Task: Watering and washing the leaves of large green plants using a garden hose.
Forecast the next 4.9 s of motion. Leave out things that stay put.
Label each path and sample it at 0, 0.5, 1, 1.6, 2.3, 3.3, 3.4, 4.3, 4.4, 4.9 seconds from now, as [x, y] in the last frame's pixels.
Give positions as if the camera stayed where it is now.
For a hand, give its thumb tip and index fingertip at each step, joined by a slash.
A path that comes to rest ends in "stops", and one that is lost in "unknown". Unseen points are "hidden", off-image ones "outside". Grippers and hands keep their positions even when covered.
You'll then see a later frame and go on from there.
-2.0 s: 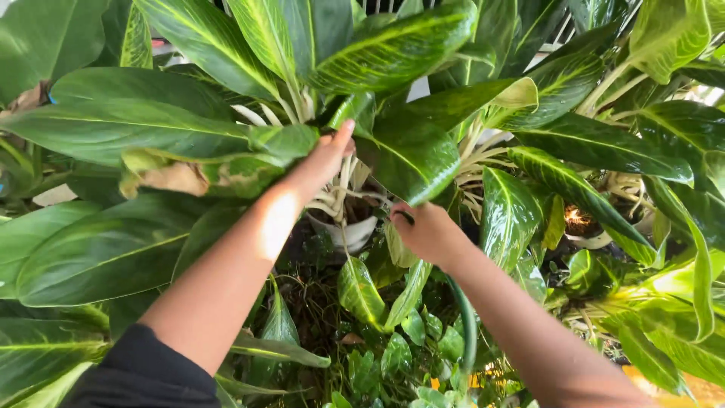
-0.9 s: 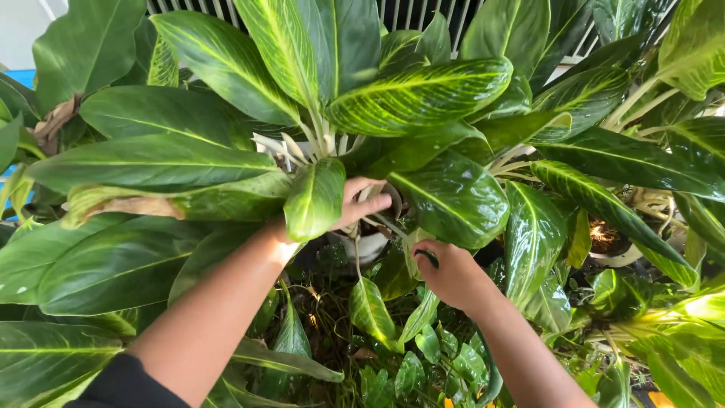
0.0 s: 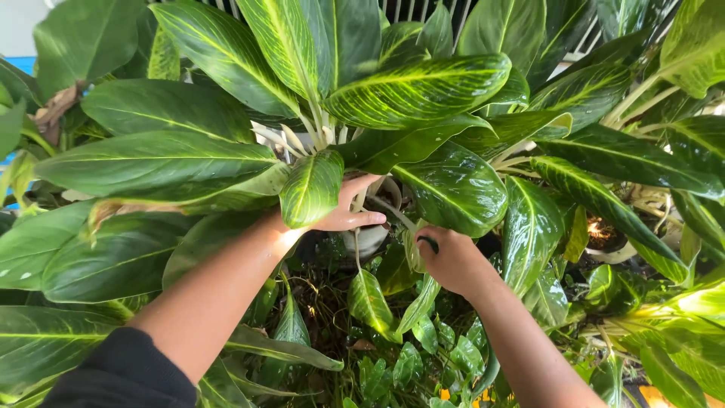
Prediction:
green garden hose: [491, 368] [506, 357] [512, 366] [503, 377] [489, 382] [494, 385] [491, 381] [497, 375] [504, 379] [506, 381]
left hand: [382, 223]/[379, 174] [396, 209]/[396, 165] [393, 204]/[392, 162] [392, 208]/[391, 165] [390, 208]/[389, 168] [387, 204]/[391, 172] stops
right hand: [421, 244]/[418, 236] [430, 216]/[425, 211] [437, 227]/[430, 223] [429, 234]/[426, 234] [410, 242]/[413, 243] [407, 266]/[404, 264] [418, 262]/[417, 261] [425, 254]/[422, 246] [430, 255]/[427, 250] [433, 255]/[430, 249]

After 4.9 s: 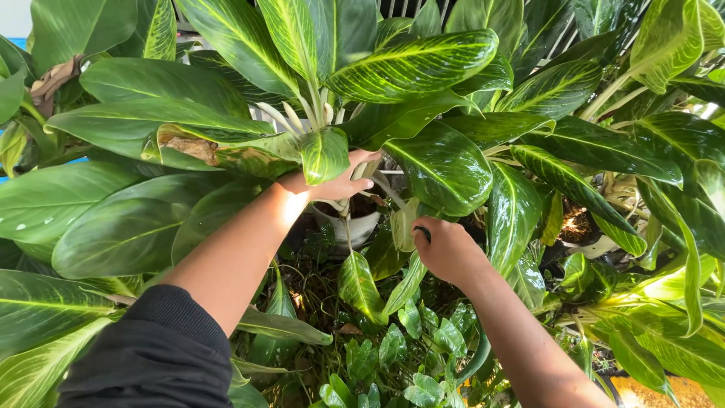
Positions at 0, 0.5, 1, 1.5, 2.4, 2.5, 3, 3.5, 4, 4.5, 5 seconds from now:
green garden hose: [481, 351] [477, 352] [469, 360] [476, 355] [488, 346] [492, 348] [492, 342] [468, 335] [466, 334] [468, 328] [468, 325]
left hand: [370, 186]/[378, 154] [373, 186]/[380, 152] [375, 185]/[382, 151] [377, 184]/[384, 150] [373, 177]/[381, 140] [372, 177]/[380, 140] [368, 177]/[376, 140] [370, 179]/[375, 146] stops
right hand: [416, 233]/[414, 228] [402, 234]/[400, 231] [390, 244]/[389, 243] [395, 239]/[393, 238] [415, 230]/[412, 229] [415, 232]/[412, 232] [418, 226]/[416, 221] [392, 222]/[392, 222] stops

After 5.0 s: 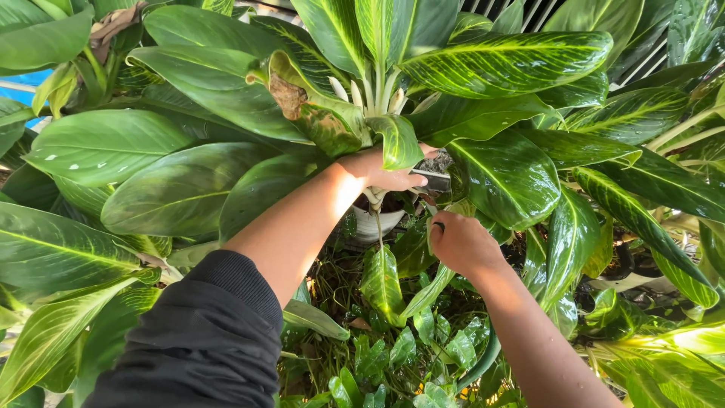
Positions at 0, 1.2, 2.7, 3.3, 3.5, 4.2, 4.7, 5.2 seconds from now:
green garden hose: [492, 350] [494, 350] [465, 384] [480, 386] [484, 389] [496, 383] [505, 386] outside
left hand: [424, 183]/[439, 153] [420, 184]/[430, 154] [418, 179]/[434, 143] [418, 184]/[434, 149] [419, 185]/[433, 151] [425, 186]/[438, 152] [429, 197]/[431, 169] [404, 346]/[416, 351]
right hand: [437, 227]/[433, 226] [432, 235]/[430, 232] [403, 263]/[402, 262] [426, 257]/[423, 256] [425, 262]/[422, 261] [443, 259]/[439, 254] [439, 267]/[436, 261] outside

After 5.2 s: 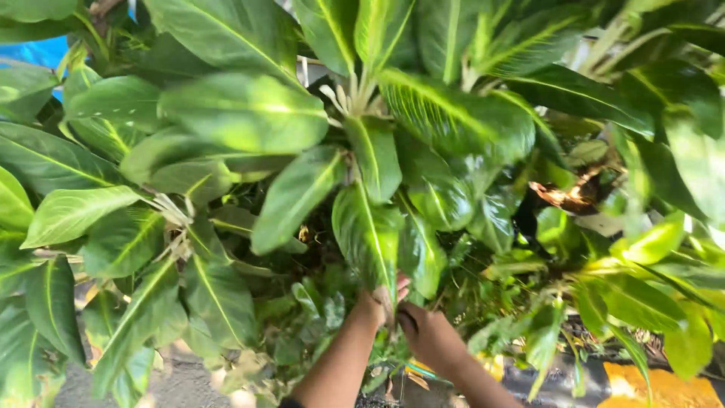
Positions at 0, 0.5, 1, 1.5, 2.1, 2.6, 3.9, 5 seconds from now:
green garden hose: [406, 324] outside outside outside outside outside outside outside
left hand: [386, 263]/[398, 267] [422, 355]/[419, 338] outside outside outside outside [334, 352]/[299, 322] [295, 346]/[290, 322]
right hand: [401, 319]/[399, 310] [449, 387]/[441, 372] [423, 373]/[408, 392] outside outside outside [486, 380]/[478, 370] [344, 372]/[349, 356]

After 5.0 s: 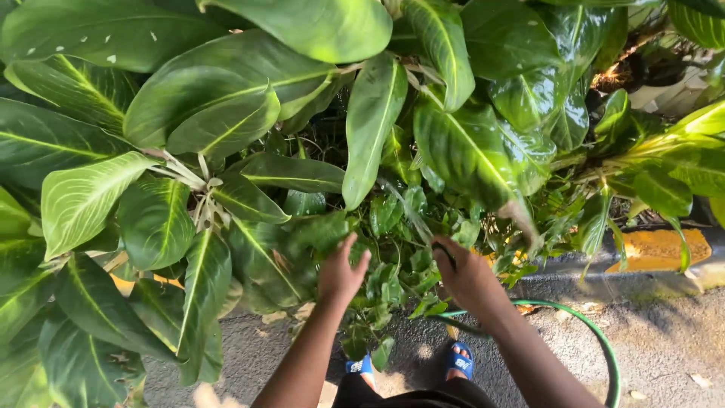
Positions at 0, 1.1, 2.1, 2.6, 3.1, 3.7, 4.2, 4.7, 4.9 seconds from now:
green garden hose: [476, 331] [424, 346] [435, 325] [429, 329] [442, 337] [440, 336] [454, 349] [453, 335] [452, 330]
left hand: [368, 253]/[352, 236] [402, 271]/[369, 248] [411, 255]/[390, 239] [402, 266]/[373, 251] [402, 268]/[372, 255] [360, 232]/[351, 230] [304, 309]/[299, 314] [355, 207]/[373, 207] [327, 218]/[357, 204]
right hand: [437, 253]/[434, 241] [402, 258]/[393, 253] [409, 237]/[401, 235] [403, 241]/[395, 238] [407, 261]/[399, 258] [404, 265]/[395, 262] [420, 289]/[413, 283] [422, 272]/[417, 266] [422, 275]/[418, 267]

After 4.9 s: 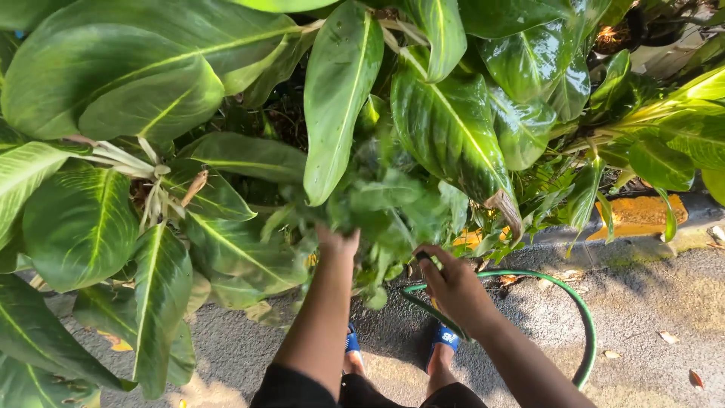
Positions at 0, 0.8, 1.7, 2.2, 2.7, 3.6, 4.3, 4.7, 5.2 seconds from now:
green garden hose: [455, 326] [503, 286] [595, 313] [580, 382] [564, 344] [596, 261] [638, 257] [630, 236] [628, 207]
left hand: [310, 200]/[344, 183] [374, 205]/[392, 192] [348, 192]/[359, 193] [416, 217]/[413, 223] [387, 223]/[374, 244] [494, 41]/[529, 38] [427, 196]/[402, 210] [470, 182]/[445, 161] [464, 226]/[434, 199]
right hand: [421, 266]/[415, 256] [409, 281]/[403, 265] [505, 327]/[496, 308] [560, 317]/[546, 302] [561, 302]/[545, 287] [603, 192]/[589, 177] [598, 207]/[580, 200] [578, 174]/[562, 172] [574, 151]/[552, 153]

